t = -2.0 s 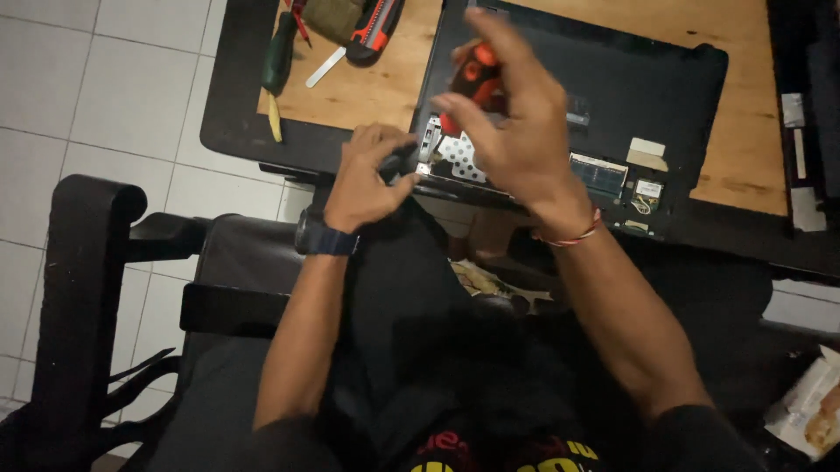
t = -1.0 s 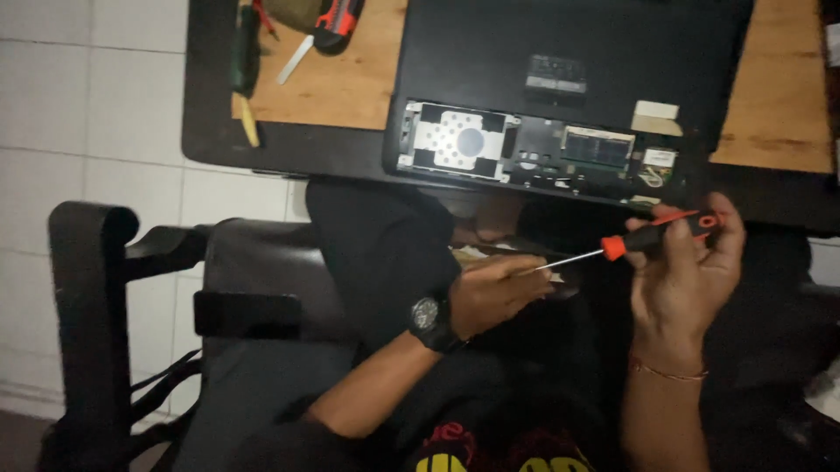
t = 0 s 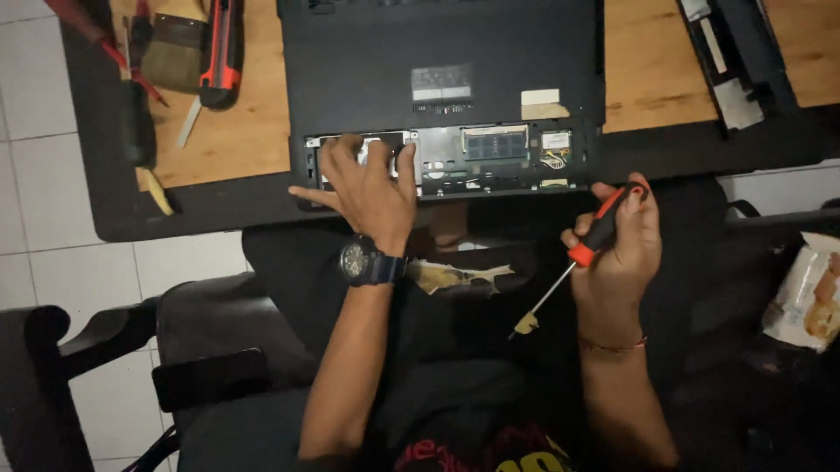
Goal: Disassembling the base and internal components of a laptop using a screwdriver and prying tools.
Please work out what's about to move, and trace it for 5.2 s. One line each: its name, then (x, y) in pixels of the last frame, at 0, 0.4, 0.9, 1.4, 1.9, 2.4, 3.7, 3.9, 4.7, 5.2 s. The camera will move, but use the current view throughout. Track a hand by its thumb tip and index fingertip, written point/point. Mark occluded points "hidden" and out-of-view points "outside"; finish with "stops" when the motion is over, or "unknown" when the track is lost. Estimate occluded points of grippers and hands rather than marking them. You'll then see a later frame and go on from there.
orange and black screwdriver: (591, 241) (589, 236) (603, 230) (607, 197) (611, 196) (613, 195) (602, 197) (600, 193) (592, 220) (759, 147)
hard drive in metal caddy: (367, 153) (358, 155) (363, 158) (365, 164) (364, 169) (365, 167) (361, 158) (357, 161) (423, 231) (725, 135)
left hand: (406, 143)/(388, 157) (404, 139)/(391, 164) (402, 148)/(389, 162) (401, 152)/(396, 161) (430, 215)/(379, 173) (457, 223)/(408, 186) (401, 147)/(396, 167) (395, 149)/(393, 167) (378, 205)/(378, 236) (518, 245)/(519, 227)
right hand: (638, 199)/(638, 178) (631, 195)/(629, 178) (624, 180)/(621, 163) (578, 177)/(610, 150) (582, 183)/(609, 157) (586, 180)/(614, 156) (574, 179)/(606, 155) (572, 177)/(603, 155) (548, 233)/(569, 202) (672, 167)/(718, 152)

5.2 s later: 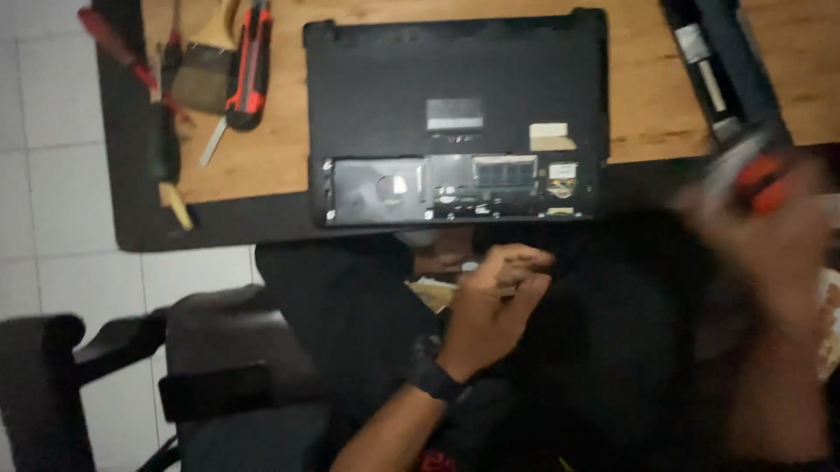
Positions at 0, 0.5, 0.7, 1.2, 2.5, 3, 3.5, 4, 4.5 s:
orange and black screwdriver: (763, 184) (829, 66) outside (549, 218) (806, 143) (830, 110) (613, 192) (637, 193) (618, 239)
hard drive in metal caddy: (730, 170) (803, 51) (809, 73) (817, 83) stops
dark blue RAM module: (505, 173) (505, 173) (505, 173) (505, 168) hidden (812, 72) (825, 85) stops
left hand: (532, 270)/(533, 252) (438, 227)/(421, 210) (456, 227)/(435, 203) (484, 199)/(484, 170) (502, 234)/(491, 186) (468, 224)/(460, 179) (330, 187)/(301, 177) (333, 189)/(303, 176) (325, 220)/(309, 205)
right hand: (679, 199)/(722, 186) (774, 62)/(815, 75) (800, 77)/outside (543, 222)/(532, 194) (767, 139)/(798, 135) (782, 110)/(815, 92) (573, 194)/(608, 162) (595, 203)/(615, 171) (597, 239)/(611, 194)

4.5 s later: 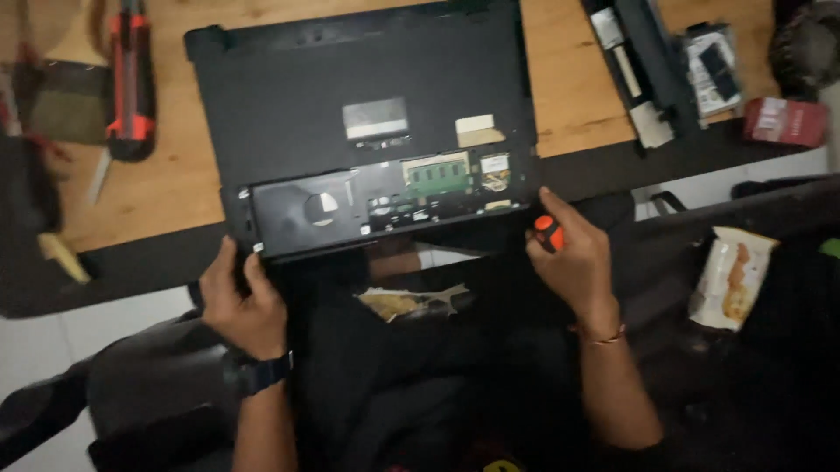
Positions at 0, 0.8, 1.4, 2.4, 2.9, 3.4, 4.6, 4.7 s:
orange and black screwdriver: (550, 235) (685, 228) (643, 185) (570, 204) (595, 203) (594, 201) (589, 177) (602, 170)
left hand: (249, 253)/(227, 240) (505, 254)/(496, 218) (482, 192)/(515, 184) (536, 197)/(518, 202) (558, 201)/(550, 203) (565, 202)/(565, 195) (554, 201)/(554, 197) (558, 202)/(558, 197)
right hand: (532, 236)/(540, 192) (766, 263)/(749, 201) (663, 163)/(756, 153) (583, 192)/(576, 164) (622, 195)/(627, 158) (599, 193)/(623, 156) (593, 175)/(624, 141) (601, 177)/(648, 122)

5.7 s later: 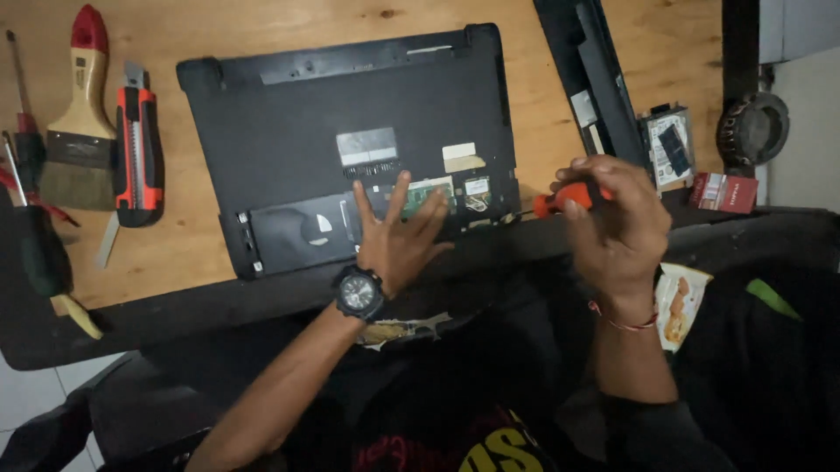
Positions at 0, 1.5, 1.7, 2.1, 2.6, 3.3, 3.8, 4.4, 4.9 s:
orange and black screwdriver: (558, 201) (572, 247) (572, 245) (637, 239) (620, 218) (630, 251) (641, 261) (547, 258) (478, 272)
left hand: (450, 244)/(448, 201) (495, 227)/(493, 220) (494, 227)/(493, 218) (504, 234)/(495, 210) (488, 230)/(492, 222) (532, 258)/(537, 256) (536, 275)/(539, 242) (444, 240)/(439, 230) (452, 246)/(454, 219)
right hand: (572, 201)/(597, 170) (594, 244)/(595, 215) (579, 238)/(600, 211) (683, 231)/(741, 216) (675, 214)/(713, 198) (684, 238)/(726, 217) (695, 265)/(747, 243) (576, 253)/(627, 242) (459, 286)/(483, 247)

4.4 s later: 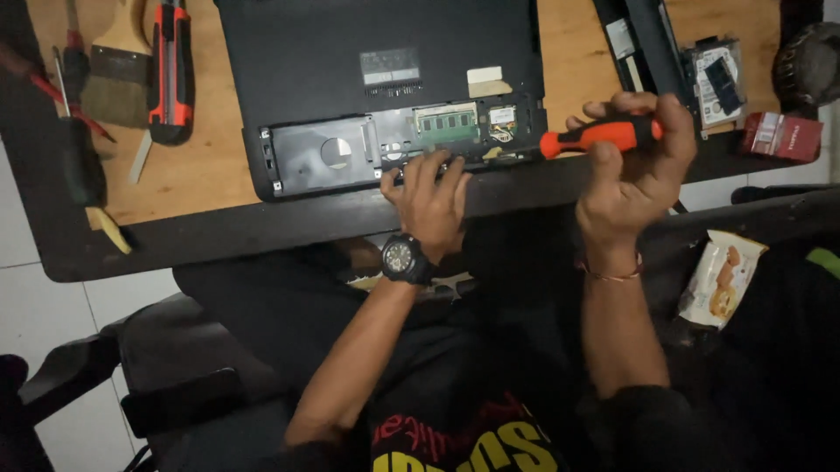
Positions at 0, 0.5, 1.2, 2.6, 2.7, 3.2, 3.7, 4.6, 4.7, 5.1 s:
orange and black screwdriver: (574, 142) (497, 144) (524, 130) (507, 142) (513, 140) stops
left hand: (465, 175)/(461, 161) (473, 168)/(475, 140) (507, 154)/(482, 161) (488, 166)/(486, 146) (469, 170)/(471, 139) (464, 171)/(462, 149) stops
right hand: (606, 137)/(665, 102) (476, 165)/(503, 113) (492, 158)/(515, 95) (522, 128)/(509, 97) (528, 130)/(519, 100) (542, 131)/(529, 96) (540, 126)/(534, 82) (530, 124)/(532, 90) (526, 128)/(533, 88) (523, 130)/(533, 93)

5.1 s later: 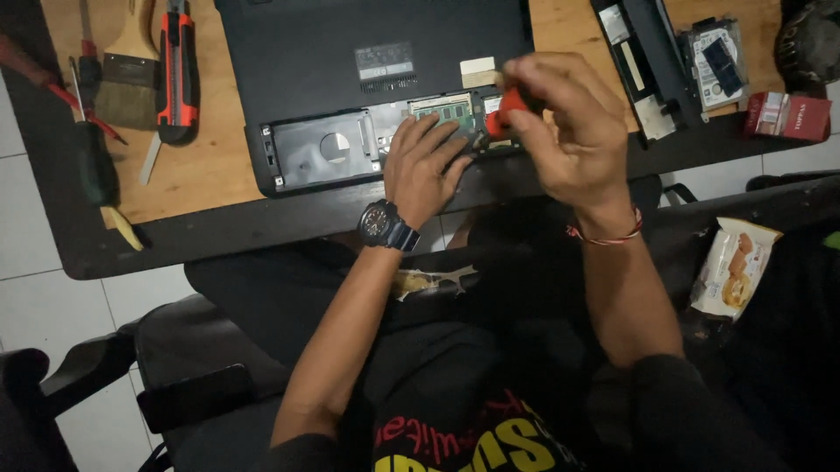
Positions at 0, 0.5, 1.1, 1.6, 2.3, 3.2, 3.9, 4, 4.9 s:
orange and black screwdriver: (504, 115) (506, 118) (560, 104) (578, 154) (606, 177) (549, 155) (508, 137) (509, 133) (581, 98)
left hand: (467, 157)/(465, 139) (466, 158)/(466, 141) (470, 154)/(471, 139) (488, 196)/(494, 177) (523, 211)/(534, 189) (460, 211)/(425, 168) (439, 191)/(390, 154) (437, 182)/(395, 154) (458, 172)/(422, 118)
right hand: (512, 110)/(518, 70) (503, 115)/(515, 76) (611, 82)/(644, 32) (638, 130)/(665, 105) (627, 157)/(701, 130) (574, 147)/(643, 129) (537, 126)/(595, 101) (536, 123)/(596, 98) (614, 90)/(690, 73)

